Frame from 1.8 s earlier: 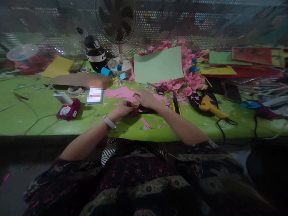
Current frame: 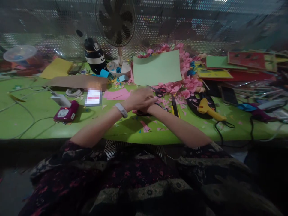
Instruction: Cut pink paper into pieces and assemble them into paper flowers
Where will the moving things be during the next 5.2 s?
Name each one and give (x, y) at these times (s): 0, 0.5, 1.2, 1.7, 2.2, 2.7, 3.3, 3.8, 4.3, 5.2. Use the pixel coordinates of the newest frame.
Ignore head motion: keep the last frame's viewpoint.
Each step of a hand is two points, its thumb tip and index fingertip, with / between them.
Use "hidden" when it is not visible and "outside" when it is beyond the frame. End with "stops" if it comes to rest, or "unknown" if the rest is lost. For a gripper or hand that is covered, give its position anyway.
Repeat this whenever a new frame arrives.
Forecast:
black stapler: (144, 113) (144, 113) (144, 113) (147, 111) (150, 108) (151, 104) (151, 99) (144, 93) (153, 88) (160, 86)
left hand: (154, 97)/(148, 101) (155, 99)/(148, 105) (133, 110)/(131, 113) (138, 113)/(136, 115) (137, 112)/(133, 114) (134, 109)/(127, 114) (144, 102)/(143, 99) (142, 97)/(139, 99) (140, 97)/(142, 91) (136, 90)/(134, 92)

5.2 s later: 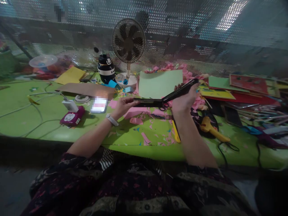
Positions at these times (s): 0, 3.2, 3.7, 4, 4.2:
black stapler: (163, 101) (144, 105) stops
small white and red staple box: hidden hidden hidden (110, 78) (124, 79)
right hand: (199, 83)/(184, 77) (157, 102)/(156, 103) (156, 102)/(155, 103) (156, 101)/(154, 103) (156, 98)/(154, 99)

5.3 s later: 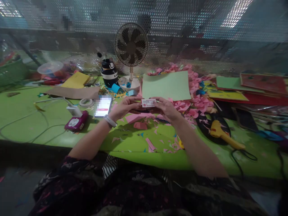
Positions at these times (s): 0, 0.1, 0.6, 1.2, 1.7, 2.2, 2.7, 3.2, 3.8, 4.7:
small white and red staple box: (148, 103) (148, 104) (148, 105) (152, 101) (153, 105) (151, 106) (154, 103) (152, 104) (152, 104) (151, 107)
left hand: (141, 105)/(144, 99) (141, 106)/(144, 100) (143, 104)/(141, 100) (143, 104)/(140, 99) (147, 110)/(144, 107) (148, 112)/(145, 108) (145, 105)/(143, 103) (142, 107)/(142, 106) (143, 109)/(145, 110) (148, 112)/(147, 110)
right hand: (151, 103)/(150, 100) (150, 104)/(150, 101) (150, 104)/(149, 101) (155, 100)/(153, 98) (157, 97)/(156, 97) (154, 99)/(155, 99) (157, 97)/(157, 98) (155, 98)/(157, 100) (155, 98)/(157, 99) (152, 102)/(154, 99)

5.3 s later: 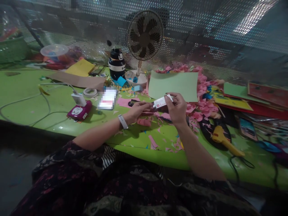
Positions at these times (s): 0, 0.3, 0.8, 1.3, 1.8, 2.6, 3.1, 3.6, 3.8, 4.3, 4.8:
small white and red staple box: (162, 102) (160, 103) (156, 103) stops
left hand: (152, 105)/(152, 106) (151, 104)/(150, 105) (151, 101)/(150, 101) (148, 101)/(148, 98) (145, 94)/(143, 99) (152, 103)/(147, 105) (152, 105)/(146, 106) (152, 105)/(147, 108) (150, 103)/(145, 108) (150, 101)/(144, 107) (152, 99)/(143, 105)
right hand: (164, 96)/(166, 96) (164, 96)/(166, 97) (159, 101)/(159, 102) stops

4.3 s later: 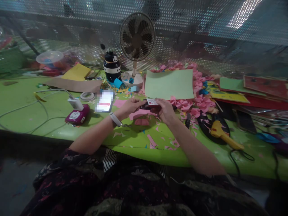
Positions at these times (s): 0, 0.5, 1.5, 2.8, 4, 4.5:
left hand: (147, 101)/(140, 107) (148, 99)/(139, 105) (142, 100)/(137, 106) (143, 99)/(137, 104) stops

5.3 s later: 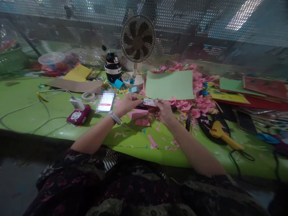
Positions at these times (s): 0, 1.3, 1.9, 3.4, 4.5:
left hand: (143, 101)/(139, 105) (141, 101)/(139, 107) (141, 102)/(135, 106) (147, 98)/(146, 95) (146, 97)/(151, 95)
right hand: (152, 101)/(154, 102) (148, 104)/(151, 101) (148, 105)/(148, 102) (152, 99)/(153, 100) (150, 101)/(151, 101)

